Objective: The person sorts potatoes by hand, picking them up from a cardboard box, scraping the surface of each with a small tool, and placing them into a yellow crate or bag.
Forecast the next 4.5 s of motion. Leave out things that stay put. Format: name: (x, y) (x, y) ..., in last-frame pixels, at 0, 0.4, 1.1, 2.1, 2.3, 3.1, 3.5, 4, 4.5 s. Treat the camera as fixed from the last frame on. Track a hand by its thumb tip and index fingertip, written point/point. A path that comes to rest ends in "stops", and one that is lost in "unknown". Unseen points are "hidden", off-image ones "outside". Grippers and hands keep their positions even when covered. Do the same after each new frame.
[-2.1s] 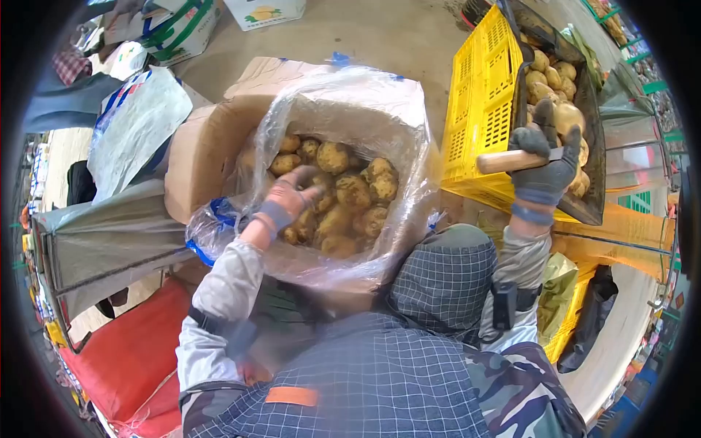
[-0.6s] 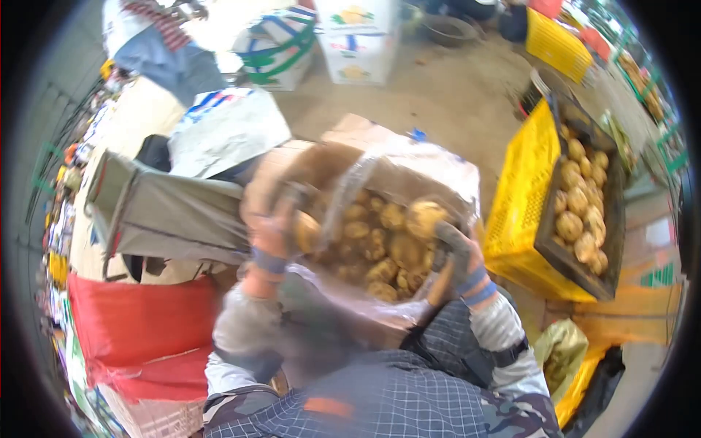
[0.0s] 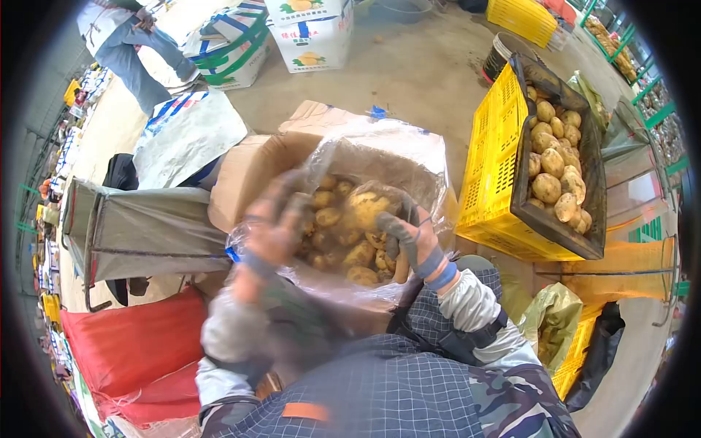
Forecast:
wooden-handled knife: (405, 247) (390, 215) (390, 223) (392, 225) (394, 225) (395, 223) (394, 221) (377, 220) (391, 226)
small mud-spotted potato: (370, 208) (365, 218) (347, 225) (349, 215) (350, 216) (346, 213) (343, 209) (355, 212) (364, 196)
left hand: (293, 200)/(293, 176) (360, 207)/(366, 196) (339, 212)/(343, 203) (353, 211)/(358, 210) (357, 214)/(354, 204) (355, 227)/(343, 201) (346, 219)/(356, 209) (362, 212)/(349, 187) (333, 191)/(333, 183)
right hand: (384, 214)/(381, 192) (374, 223)/(387, 200) (371, 232)/(371, 205) (371, 226)/(377, 204) (377, 225)/(377, 209) (384, 227)/(382, 212) (378, 216)/(380, 200) (357, 233)/(366, 194) (368, 216)/(367, 180)

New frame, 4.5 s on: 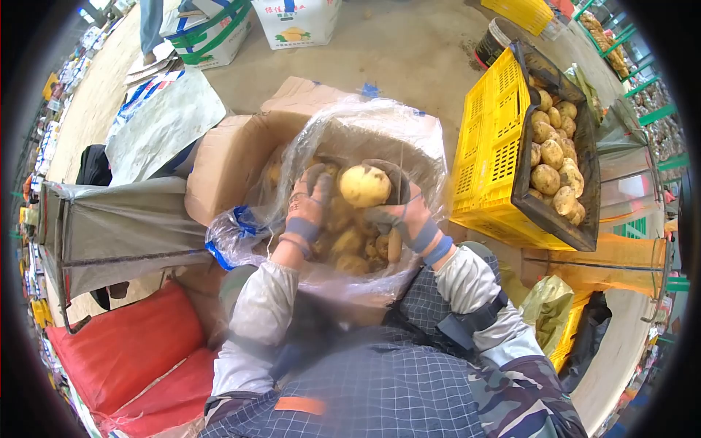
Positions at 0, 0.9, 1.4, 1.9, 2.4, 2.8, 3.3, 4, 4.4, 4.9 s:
wooden-handled knife: (396, 221) (393, 227) (396, 228) (401, 205) (394, 219) (404, 211) (441, 224) (473, 226) (471, 226) (396, 237)
small mud-spotted potato: (365, 186) (355, 189) (358, 187) (355, 187) (345, 185) (350, 183) (420, 165) hidden hidden hidden
smooth oval potato: hidden hidden hidden hidden hidden hidden hidden (363, 260) (382, 235) (348, 223)
left hand: (325, 178)/(324, 168) (340, 186)/(336, 160) (342, 189)/(330, 156) (367, 204)/(358, 178) (354, 198)/(350, 182) (348, 187)/(347, 167) (332, 174)/(343, 167) (371, 255)/(355, 249) (392, 251)/(387, 224) (330, 211)/(352, 203)
right hand: (370, 210)/(368, 168) (366, 210)/(364, 172) (372, 206)/(368, 179) (385, 210)/(393, 177) (378, 219)/(382, 205) (386, 215)/(388, 190) (441, 165)/(428, 155) (460, 193)/(443, 186) (456, 199)/(445, 189) (380, 240)/(382, 207)

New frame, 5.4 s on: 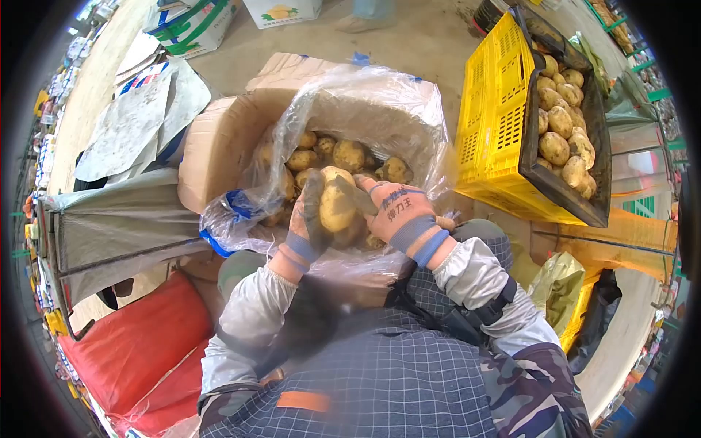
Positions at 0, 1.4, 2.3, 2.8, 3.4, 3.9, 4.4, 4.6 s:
wooden-handled knife: (389, 208) (401, 210) (505, 189) (561, 152) (459, 206) (439, 184) (410, 210) (401, 217)
smooth oval potato: (336, 199) (360, 164) (501, 126) (590, 118) hidden hidden hidden hidden
large rounded potato: hidden hidden hidden hidden (350, 153) (344, 186) (352, 176) (350, 161)
left hand: (312, 175)/(341, 177) (313, 171)/(326, 162) (345, 179)/(350, 174) (352, 195)/(345, 184) (369, 157)/(341, 145) (313, 163)/(343, 160) (323, 182)/(328, 153) (309, 178)/(322, 148)
right hand: (366, 213)/(363, 179) (369, 175)/(364, 159) (527, 144)/(497, 127) (583, 115)/(565, 101) (429, 207)/(426, 196) (406, 187)/(397, 170) (388, 165)/(374, 167) (384, 161)/(361, 157)

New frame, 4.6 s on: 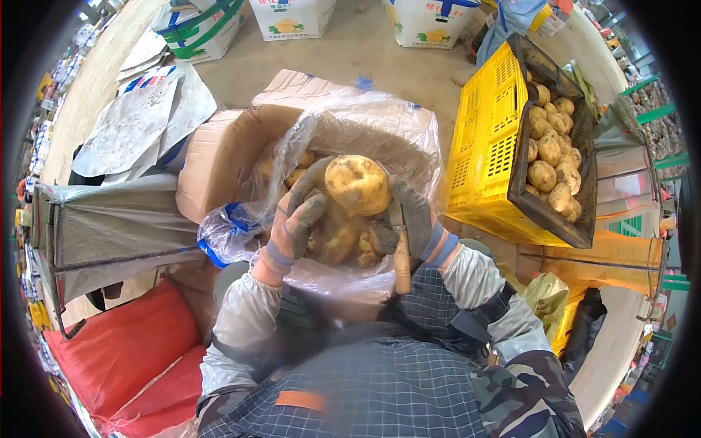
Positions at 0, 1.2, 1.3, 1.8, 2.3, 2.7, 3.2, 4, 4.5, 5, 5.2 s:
wooden-handled knife: (401, 239) (579, 278) (584, 311) (541, 333) (507, 293) (426, 211) (382, 203) (333, 220) (329, 217) (332, 223) (331, 224)
large rounded potato: (357, 185) (619, 229) (621, 269) (534, 318) hidden hidden hidden hidden hidden hidden hidden
large oblong muddy potato: hidden hidden hidden hidden (366, 200) (347, 222) (322, 225) (301, 226) stops
left hand: (320, 199)/(330, 170) (358, 234)/(367, 206) (359, 239)/(379, 215) (372, 217)/(373, 179) (363, 198)/(358, 194) (313, 239)/(339, 208) (293, 228)/(315, 209) (279, 226)/(297, 214) (280, 224)/(294, 216) (293, 228)/(300, 214) (294, 231)/(302, 217)
right hand: (388, 187)/(366, 182) (630, 251)/(606, 215) (628, 295)/(614, 267) (537, 325)/(547, 317) (565, 312)/(561, 304) (415, 221)/(422, 188) (375, 215)/(379, 200) (342, 230)/(337, 219) (337, 227)/(336, 219) (341, 237)/(341, 225) (338, 230)/(337, 220)

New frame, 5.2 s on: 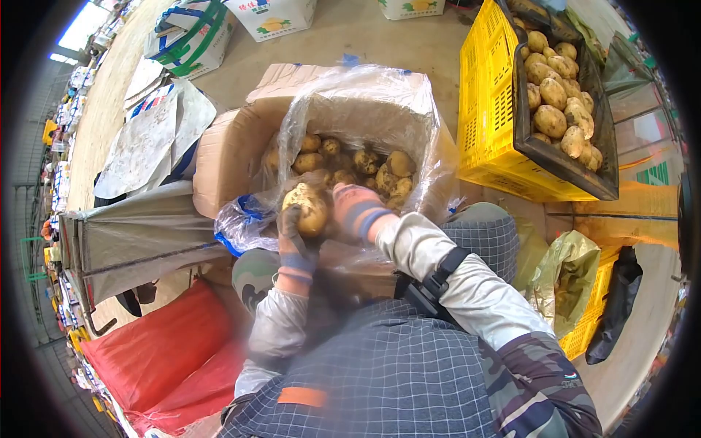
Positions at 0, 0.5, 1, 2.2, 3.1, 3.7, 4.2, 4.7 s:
wooden-handled knife: (334, 199) (331, 197) (339, 174) (352, 170) (388, 179) (351, 169) (370, 147) (366, 216)
large oblong muddy potato: (306, 208) (299, 200) (302, 197) (321, 202) (339, 214) (323, 204) (326, 194) (319, 189)
left hand: (294, 209)/(304, 196) (272, 204)/(295, 192) (272, 205)/(294, 188) (298, 204)/(314, 189) (316, 218)/(323, 199) (337, 219)/(305, 183) (329, 215)/(306, 181) (304, 200)/(300, 180)
right hand: (341, 203)/(340, 195) (340, 208)/(337, 197) (347, 187)/(345, 179) (359, 175)/(350, 166) (376, 181)/(374, 179) (328, 184)/(348, 154) (344, 152)/(370, 140) (331, 193)/(332, 190)

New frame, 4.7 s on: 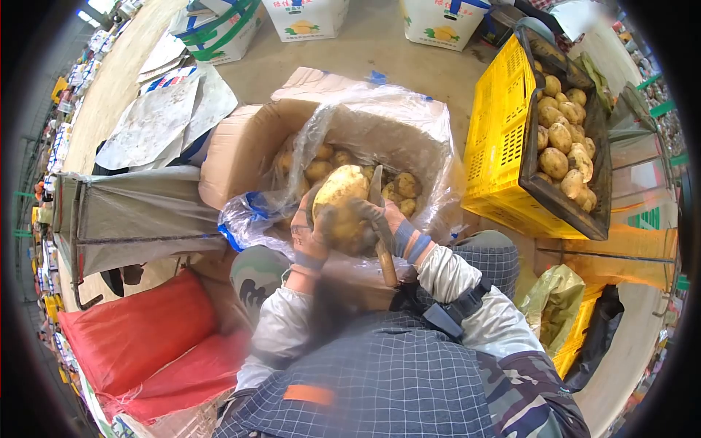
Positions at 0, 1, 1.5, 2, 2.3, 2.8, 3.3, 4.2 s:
wooden-handled knife: (380, 230) (378, 232) (383, 231) (397, 243) (389, 248) (378, 254) (615, 304) hidden
large oblong muddy potato: (341, 197) (340, 196) (343, 198) (349, 203) (349, 194) (352, 189) (618, 248) (570, 309)
yellow-green woven bag: (552, 304) (552, 304) (552, 304) (552, 304) (552, 304) (552, 304) (552, 304) (555, 320)
left hand: (327, 205)/(323, 186) (339, 183)/(320, 161) (322, 184)/(317, 163) (319, 182)/(334, 162) (319, 178)/(317, 172) (311, 174)/(312, 169) (322, 184)/(301, 157) (588, 280)/(586, 273)
right hand: (353, 203)/(349, 201) (343, 235)/(360, 185) (348, 235)/(363, 181) (384, 200)/(367, 203) (378, 181)/(361, 195) (388, 176)/(350, 185) (638, 272)/(624, 253) (565, 317)/(582, 305)

